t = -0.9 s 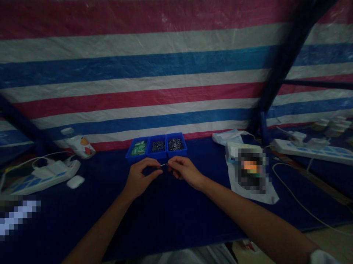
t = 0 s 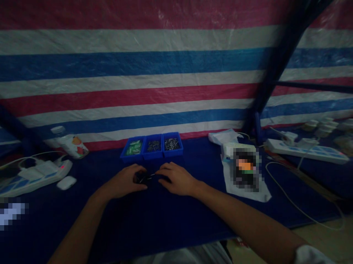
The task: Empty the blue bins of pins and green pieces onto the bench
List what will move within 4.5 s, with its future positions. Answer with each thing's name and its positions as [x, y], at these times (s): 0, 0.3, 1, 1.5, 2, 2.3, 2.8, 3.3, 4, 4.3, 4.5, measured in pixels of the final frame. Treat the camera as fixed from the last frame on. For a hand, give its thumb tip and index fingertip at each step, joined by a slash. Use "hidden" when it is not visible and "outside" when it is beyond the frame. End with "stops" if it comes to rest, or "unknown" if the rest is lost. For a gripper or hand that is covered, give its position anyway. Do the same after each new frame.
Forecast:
small bunch of metal pins: [152, 175] [156, 176] [156, 176] hidden hidden hidden hidden [170, 161] hidden hidden hidden
left hand: [145, 186]/[147, 175] [149, 179]/[152, 178] [152, 178]/[154, 178] [153, 177]/[155, 179] [154, 175]/[156, 178] [154, 174]/[156, 177] [152, 172]/[158, 175] [153, 171]/[158, 174] [154, 168]/[159, 172] stops
right hand: [160, 182]/[154, 175] [166, 187]/[164, 179] [189, 170]/[185, 161] [162, 176]/[157, 176] [170, 173]/[162, 171] [166, 171]/[164, 173] [168, 162]/[160, 160] [171, 150]/[175, 160] [160, 175]/[159, 173] [163, 173]/[158, 170] [164, 172]/[157, 166]

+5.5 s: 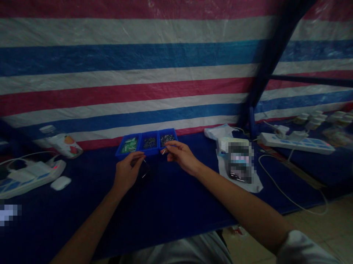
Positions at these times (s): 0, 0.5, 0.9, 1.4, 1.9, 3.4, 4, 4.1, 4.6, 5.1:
small bunch of metal pins: [164, 152] [169, 152] hidden hidden hidden hidden hidden [156, 162] [163, 151] [168, 148]
thin metal pin: [145, 162] [145, 163] [148, 163] [153, 161] [153, 162] hidden hidden hidden hidden hidden
left hand: [144, 156]/[144, 153] [144, 156]/[142, 153] [146, 157]/[143, 153] [150, 160]/[147, 156] [150, 165]/[150, 159] [151, 171]/[157, 161] [153, 165]/[155, 161] [152, 164]/[153, 157] [150, 164]/[154, 163] [146, 160]/[150, 161]
right hand: [165, 146]/[163, 145] [171, 142]/[174, 149] [158, 158]/[158, 159] [157, 159]/[157, 164] [158, 160]/[158, 162] [157, 165]/[159, 168] [156, 160]/[161, 168] [157, 157]/[161, 164] [165, 151]/[166, 151] [172, 142]/[174, 148]

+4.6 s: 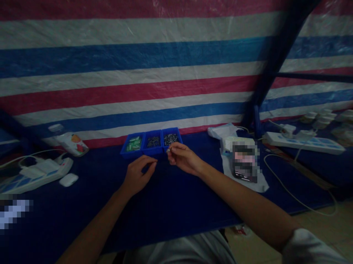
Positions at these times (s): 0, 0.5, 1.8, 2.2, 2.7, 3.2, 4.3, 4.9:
left hand: [155, 162]/[158, 162] [151, 158]/[155, 159] [152, 164]/[152, 166] [148, 160]/[148, 164] stops
right hand: [170, 150]/[170, 150] [176, 141]/[178, 147] [186, 177]/[184, 174] [254, 195]/[251, 187] [252, 189]/[253, 183] [239, 170]/[247, 159] [248, 182]/[249, 173] [246, 184]/[245, 174]

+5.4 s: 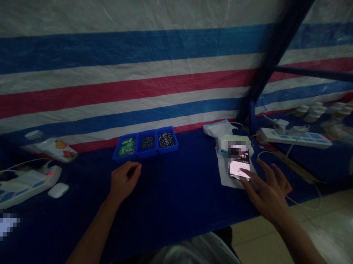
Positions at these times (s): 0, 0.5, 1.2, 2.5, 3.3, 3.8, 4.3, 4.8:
right hand: [243, 180]/[241, 172] [244, 178]/[246, 169] [231, 176]/[234, 164] [239, 181]/[240, 171] [232, 176]/[237, 164] [234, 177]/[236, 165] [239, 183]/[240, 172] [243, 181]/[243, 175]

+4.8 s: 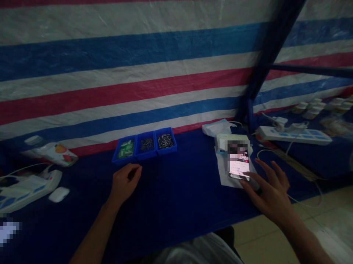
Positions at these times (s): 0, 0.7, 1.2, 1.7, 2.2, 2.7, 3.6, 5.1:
right hand: [243, 180]/[243, 174] [234, 175]/[237, 164] [249, 180]/[248, 174] [240, 179]/[241, 170] [248, 179]/[249, 175] [248, 181]/[248, 175] [238, 180]/[238, 169] unknown

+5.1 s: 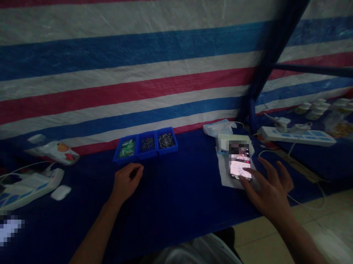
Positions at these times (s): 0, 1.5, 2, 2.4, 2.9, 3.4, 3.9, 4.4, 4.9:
left hand: [142, 167]/[143, 169] [142, 167]/[143, 169] [142, 167]/[143, 169] [141, 167]/[143, 169] [143, 165]/[145, 167] [142, 159]/[141, 151] stops

